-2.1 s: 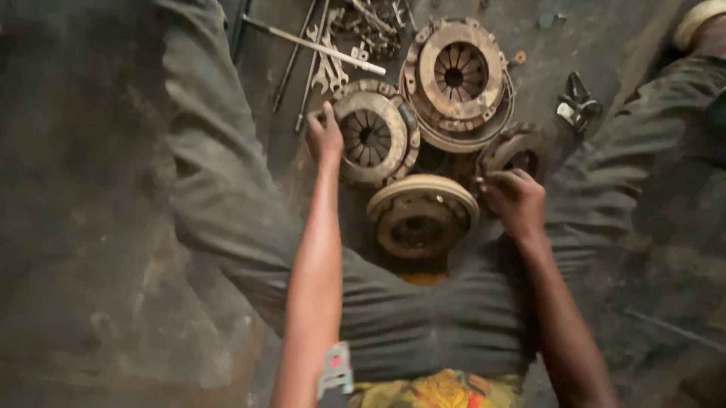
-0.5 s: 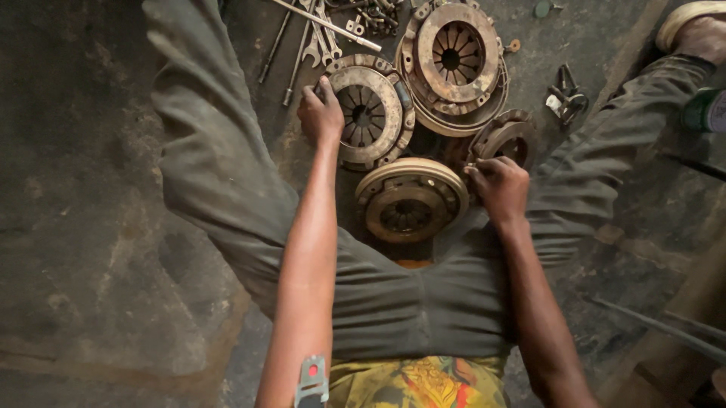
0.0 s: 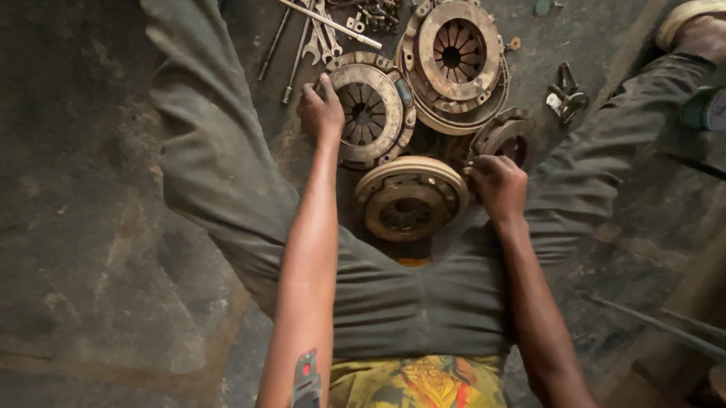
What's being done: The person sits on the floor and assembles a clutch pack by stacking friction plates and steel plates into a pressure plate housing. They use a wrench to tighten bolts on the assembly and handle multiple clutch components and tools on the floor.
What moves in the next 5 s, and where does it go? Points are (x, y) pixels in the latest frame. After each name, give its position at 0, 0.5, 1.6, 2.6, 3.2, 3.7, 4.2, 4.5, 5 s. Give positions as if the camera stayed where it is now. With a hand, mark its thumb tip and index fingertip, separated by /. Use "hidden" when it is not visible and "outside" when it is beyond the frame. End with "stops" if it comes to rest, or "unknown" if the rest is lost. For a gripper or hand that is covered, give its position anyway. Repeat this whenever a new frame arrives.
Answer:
left hand: (325, 75)/(317, 89) (324, 75)/(318, 90) (325, 73)/(317, 87) (324, 70)/(317, 85) (324, 70)/(315, 82) (324, 66)/(309, 77) (322, 62)/(313, 78) stops
right hand: (469, 168)/(478, 158) (470, 167)/(479, 159) (470, 167)/(486, 165) (475, 170)/(484, 162) (468, 167)/(481, 165) (465, 159)/(482, 162) (473, 168)/(478, 159) (465, 161)/(479, 168) (472, 149)/(478, 163)

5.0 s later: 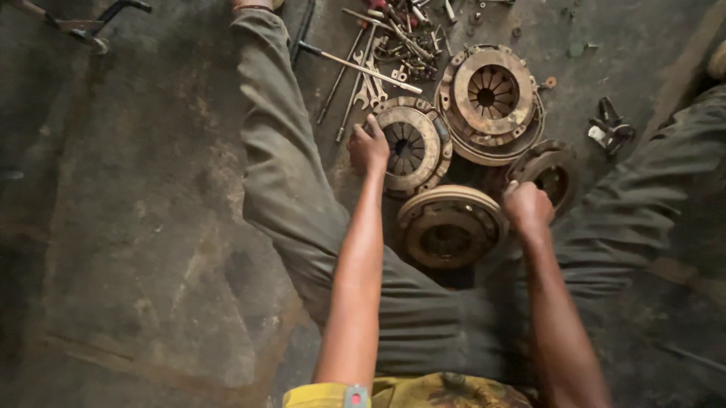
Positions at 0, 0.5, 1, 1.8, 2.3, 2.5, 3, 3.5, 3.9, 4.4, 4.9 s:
right hand: (512, 180)/(521, 194) (515, 203)/(527, 208) (520, 202)/(525, 202) (524, 188)/(529, 187) outside (438, 22)/outside (464, 10)/(465, 1) (461, 11)/(459, 6) (439, 27)/(436, 21) (435, 52)/(434, 48) (544, 105)/(540, 101)

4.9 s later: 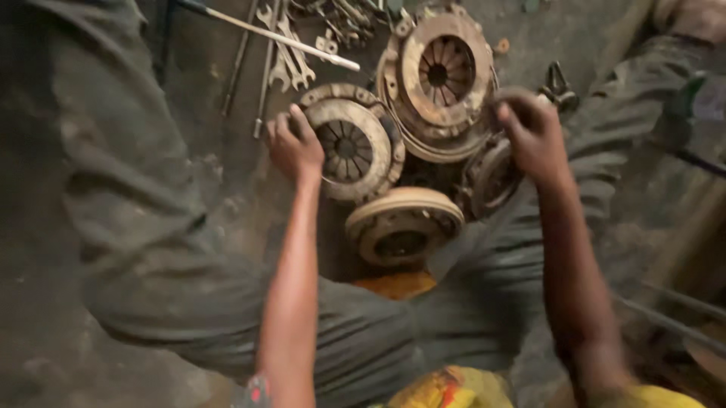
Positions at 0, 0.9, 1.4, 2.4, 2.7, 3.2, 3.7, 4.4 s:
left hand: (296, 107)/(294, 118) (302, 108)/(300, 120) (302, 107)/(300, 119) (324, 106)/(297, 120) stops
right hand: (495, 110)/(490, 102) (402, 167)/(396, 158) (403, 168)/(411, 158) (401, 171)/(405, 157) (405, 165)/(405, 157) (409, 165)/(413, 157) (406, 168)/(403, 159) (405, 165)/(407, 159)

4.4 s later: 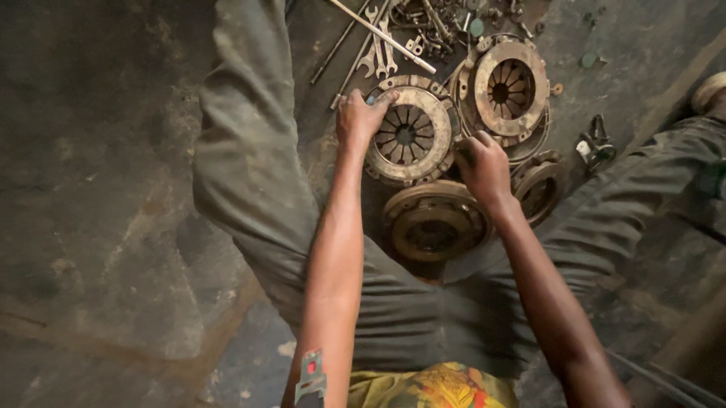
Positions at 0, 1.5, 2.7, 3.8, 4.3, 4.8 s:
right hand: (456, 153)/(459, 147) (459, 150)/(460, 140) (458, 155)/(462, 140) outside (452, 1)/outside (470, 157)/(477, 144)

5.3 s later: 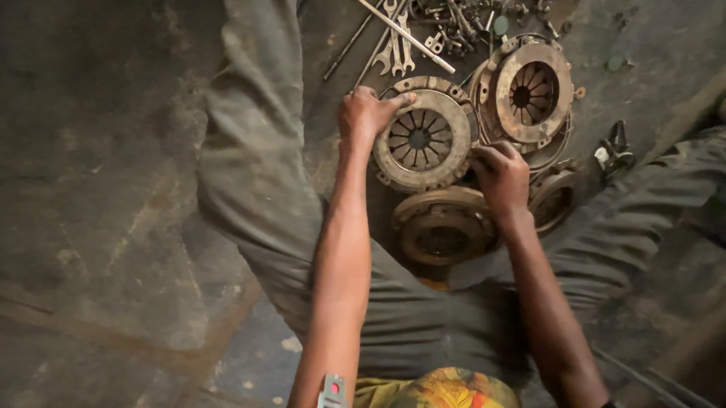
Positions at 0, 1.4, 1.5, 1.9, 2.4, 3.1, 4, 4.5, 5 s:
left hand: (415, 98)/(377, 107) (415, 96)/(378, 102) (414, 96)/(376, 101) (411, 97)/(377, 105) (416, 96)/(378, 100) (416, 96)/(378, 101) (410, 90)/(373, 91) stops
right hand: (473, 159)/(475, 148) (500, 105)/(502, 95) (522, 49)/(524, 40) (485, 33)/(490, 25) (475, 40)/(483, 33) (479, 42)/(492, 38) (491, 168)/(494, 155) (474, 164)/(475, 153) (468, 163)/(468, 151)

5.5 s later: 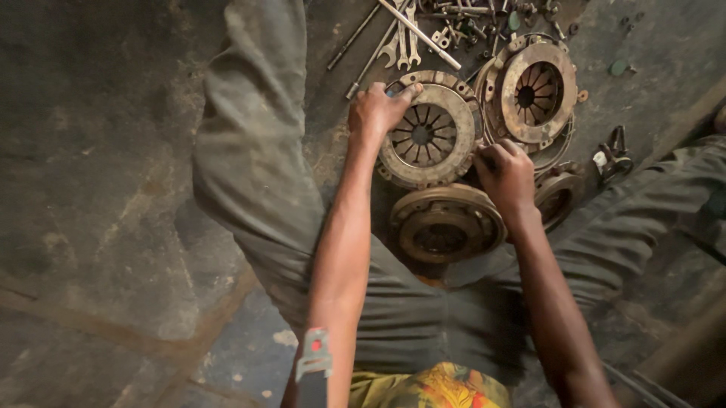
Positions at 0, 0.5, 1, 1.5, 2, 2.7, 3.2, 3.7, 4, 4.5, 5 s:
grey clutch pressure plate: (422, 133) (422, 132) (422, 132) (422, 128) (422, 128) (421, 126) (420, 126) (404, 135) (390, 119) (401, 126) (406, 113)
left hand: (418, 88)/(381, 90) (419, 87)/(381, 89) (417, 88)/(382, 89) (418, 84)/(381, 85) (416, 87)/(383, 88) (416, 87)/(383, 89) (417, 87)/(390, 92) (395, 92)/(376, 91) (384, 76)/(358, 81) (398, 94)/(370, 95) (397, 83)/(367, 74)
right hand: (475, 155)/(481, 150) (479, 157)/(475, 150) (478, 159)/(482, 152) (514, 111)/(513, 99) outside outside outside outside (478, 138)/(479, 137) (484, 187)/(480, 180) (497, 182)/(500, 171)

